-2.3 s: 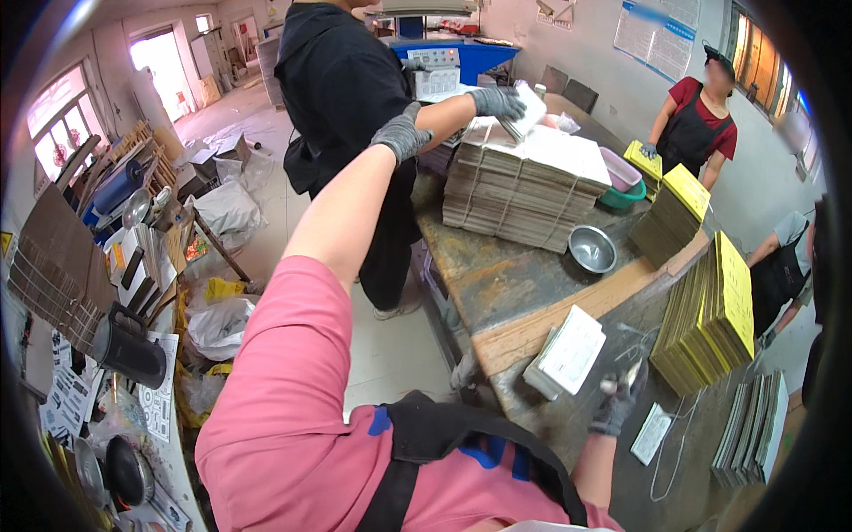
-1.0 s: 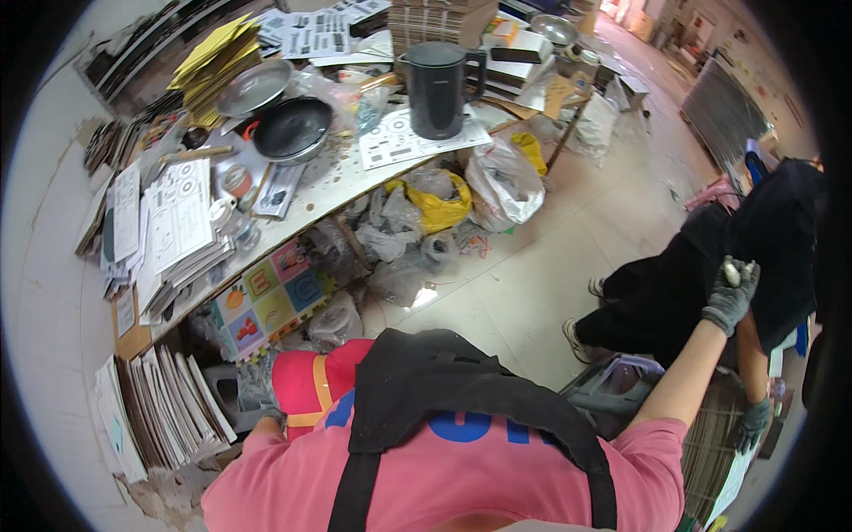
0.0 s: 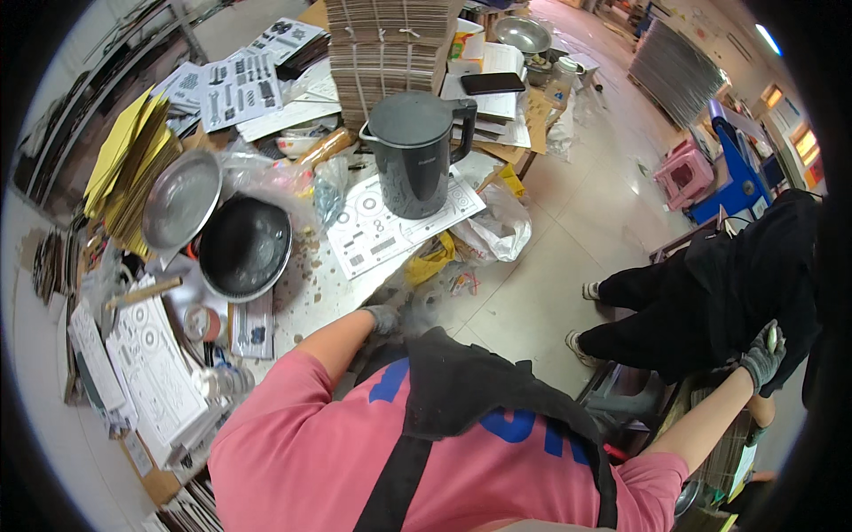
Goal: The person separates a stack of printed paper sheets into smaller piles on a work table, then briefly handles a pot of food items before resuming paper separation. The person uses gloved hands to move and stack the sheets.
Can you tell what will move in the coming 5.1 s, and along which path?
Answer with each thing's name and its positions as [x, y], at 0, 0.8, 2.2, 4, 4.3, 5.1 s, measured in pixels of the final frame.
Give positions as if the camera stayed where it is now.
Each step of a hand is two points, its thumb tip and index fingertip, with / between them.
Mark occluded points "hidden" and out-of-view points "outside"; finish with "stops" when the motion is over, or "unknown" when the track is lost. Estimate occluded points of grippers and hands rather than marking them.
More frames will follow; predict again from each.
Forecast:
pointed pick tool with white wrapped handle: [772, 338] [754, 286] [676, 245] [660, 215] [648, 270] [609, 421]
clear plastic bag: [277, 177] [277, 177] [348, 212] [327, 179] [330, 186] [330, 186]
left hand: [394, 336]/[393, 331] [390, 237]/[390, 226] [393, 245]/[399, 223] [312, 202]/[318, 191] [345, 233]/[347, 222] [588, 336]/[593, 322]
right hand: [785, 345]/[782, 333] [767, 289]/[766, 283] [685, 236]/[688, 225] [671, 210]/[671, 199] [662, 262]/[668, 252] [623, 415]/[629, 409]

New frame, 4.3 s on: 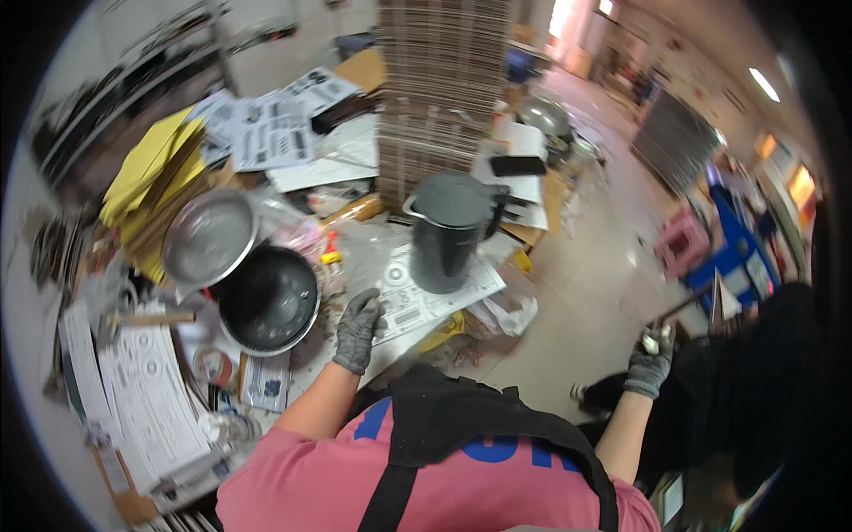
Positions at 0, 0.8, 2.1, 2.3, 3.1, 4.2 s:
pointed pick tool with white wrapped handle: [651, 342] [610, 480] [652, 215] [636, 189] [584, 143] [532, 124]
steel colander bowl: [546, 120] [546, 120] [548, 116] [529, 119] [521, 106] [471, 92]
left hand: [381, 302]/[380, 292] [596, 404]/[599, 391] [539, 123]/[532, 129] [524, 131]/[520, 141] [521, 125]/[516, 128] [515, 78]/[502, 82]
right hand: [663, 334]/[669, 324] [623, 473]/[629, 467] [653, 206]/[651, 206] [636, 183]/[633, 180] [582, 137]/[577, 135] [533, 123]/[529, 126]

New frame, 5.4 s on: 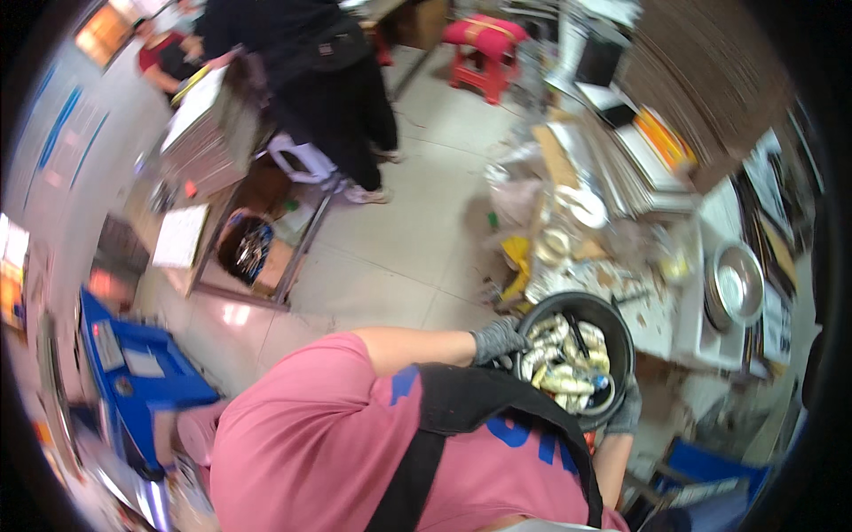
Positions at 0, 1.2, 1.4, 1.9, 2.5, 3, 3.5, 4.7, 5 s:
pointed pick tool with white wrapped handle: hidden hidden [183, 144] [167, 113] hidden hidden hidden [217, 96] [207, 94]
black basin of wrapped tools: [572, 360] [186, 209] [146, 191] [140, 154] [165, 133] [176, 132] [185, 130] [198, 124] [196, 123]
left hand: [532, 343]/[530, 343] [159, 244]/[164, 236] [120, 231]/[126, 220] [117, 184]/[123, 178] [149, 155]/[152, 155] [161, 151]/[164, 152] [170, 152]/[172, 152] [181, 140]/[184, 141] [176, 135]/[178, 135]
right hand: [631, 378]/[618, 366] [224, 157]/[223, 167] [170, 136]/[170, 146] [156, 110]/[159, 113] [176, 97]/[175, 101] [186, 97]/[187, 101] [194, 96]/[197, 101] [207, 96]/[211, 100] [212, 100]/[217, 99]

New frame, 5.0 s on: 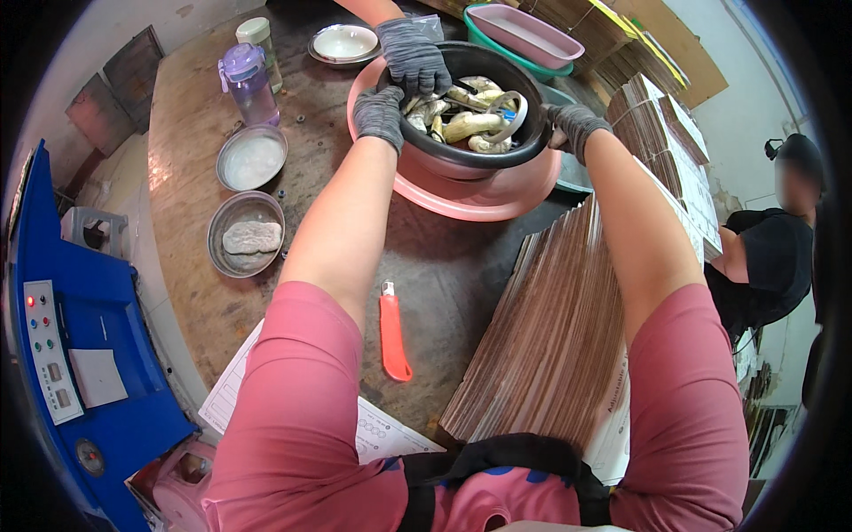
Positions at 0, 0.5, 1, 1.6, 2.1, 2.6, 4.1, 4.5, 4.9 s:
pointed pick tool with white wrapped handle: [574, 131] [620, 133] [668, 359] [649, 336] [668, 470] [642, 471] [707, 376] [723, 302] [720, 274]
left hand: [401, 83]/[401, 81] [411, 90]/[406, 91] [438, 247]/[430, 220] [535, 327]/[498, 250] [468, 453]/[428, 401] outside [711, 357]/[709, 349] [722, 320]/[719, 314] [724, 282]/[719, 277]
right hand: [540, 119]/[538, 120] [617, 117]/[604, 92] [670, 364]/[665, 344] [655, 341]/[649, 318] [669, 480]/[663, 467] [640, 475]/[644, 464] [709, 378]/[706, 373] [726, 303]/[721, 299] [721, 275]/[718, 270]

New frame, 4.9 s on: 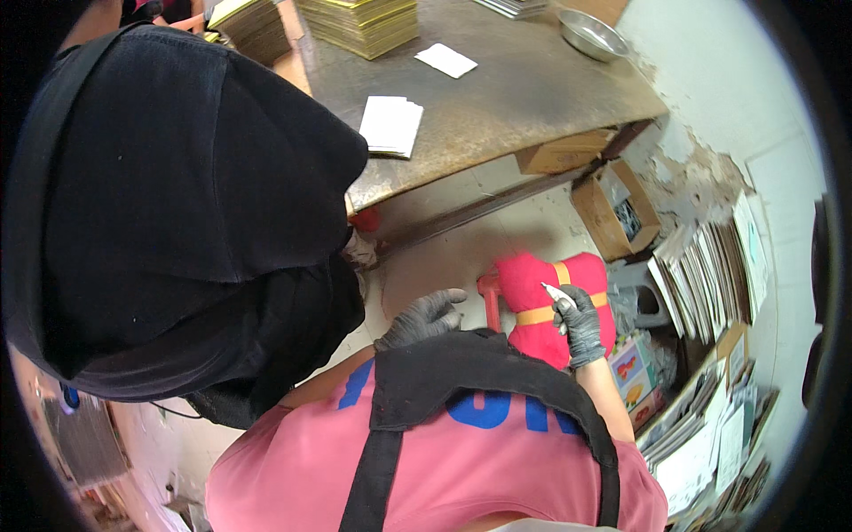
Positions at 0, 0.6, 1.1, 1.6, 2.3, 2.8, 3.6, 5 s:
pointed pick tool with white wrapped handle: [559, 301] [512, 179] [488, 136] [452, 133] [482, 79] [499, 51] [483, 76] [478, 91]
stack of white printed cards: [391, 126] [391, 126] [386, 135] [432, 141] [448, 127] [452, 122] [460, 126] [457, 116]
thin bunch of white printed cards: [446, 60] [446, 60] [446, 60] [446, 60] [471, 55] [474, 60] [456, 64] [316, 93]
left hand: [458, 318]/[463, 300] [433, 210]/[416, 198] [370, 134]/[343, 137] [430, 147]/[403, 145] [451, 133]/[433, 131] [442, 124]/[421, 126] [455, 72]/[450, 74] [467, 136]/[444, 129]
right hand: [555, 303]/[557, 290] [515, 190]/[508, 173] [487, 134]/[479, 135] [451, 129]/[448, 129] [470, 79]/[462, 79] [489, 58]/[492, 54] [483, 82]/[476, 77] [476, 97]/[469, 92]

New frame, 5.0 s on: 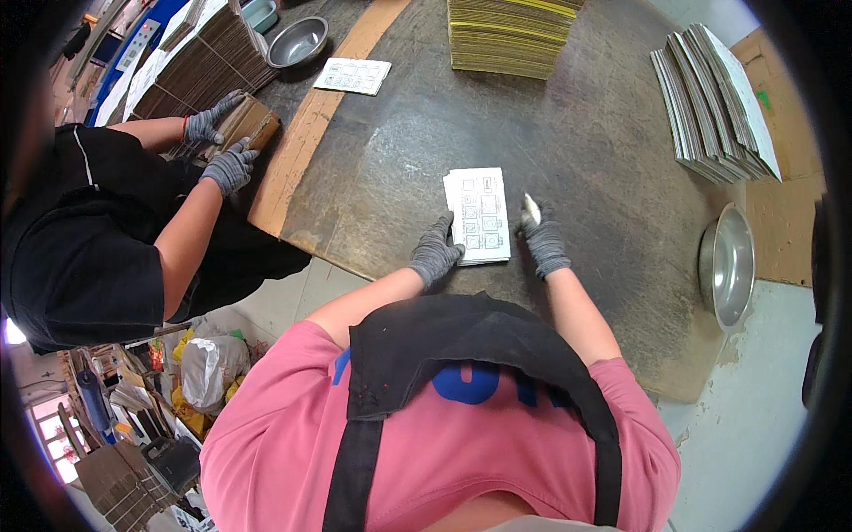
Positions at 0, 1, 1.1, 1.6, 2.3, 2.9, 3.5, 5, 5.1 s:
pointed pick tool with white wrapped handle: [531, 209] [479, 210] [489, 202] [507, 195] [510, 211] [515, 212] [487, 202] [490, 185] [515, 185]
single white printed card: hidden hidden hidden hidden [474, 209] [391, 223] [384, 220] stops
left hand: [458, 248]/[450, 216] [469, 249]/[456, 208] [468, 250]/[454, 208] [466, 251]/[451, 211] [453, 233]/[452, 225] [373, 247]/[371, 240] [458, 226]/[452, 216] [457, 223]/[454, 213] [447, 219]/[446, 206]
right hand: [518, 215]/[524, 199] [478, 204]/[480, 197] [483, 198]/[483, 189] [508, 188]/[507, 191] [504, 223]/[511, 200] [510, 221]/[515, 200] [477, 202]/[482, 197] [484, 183]/[490, 176] [507, 183]/[512, 180]

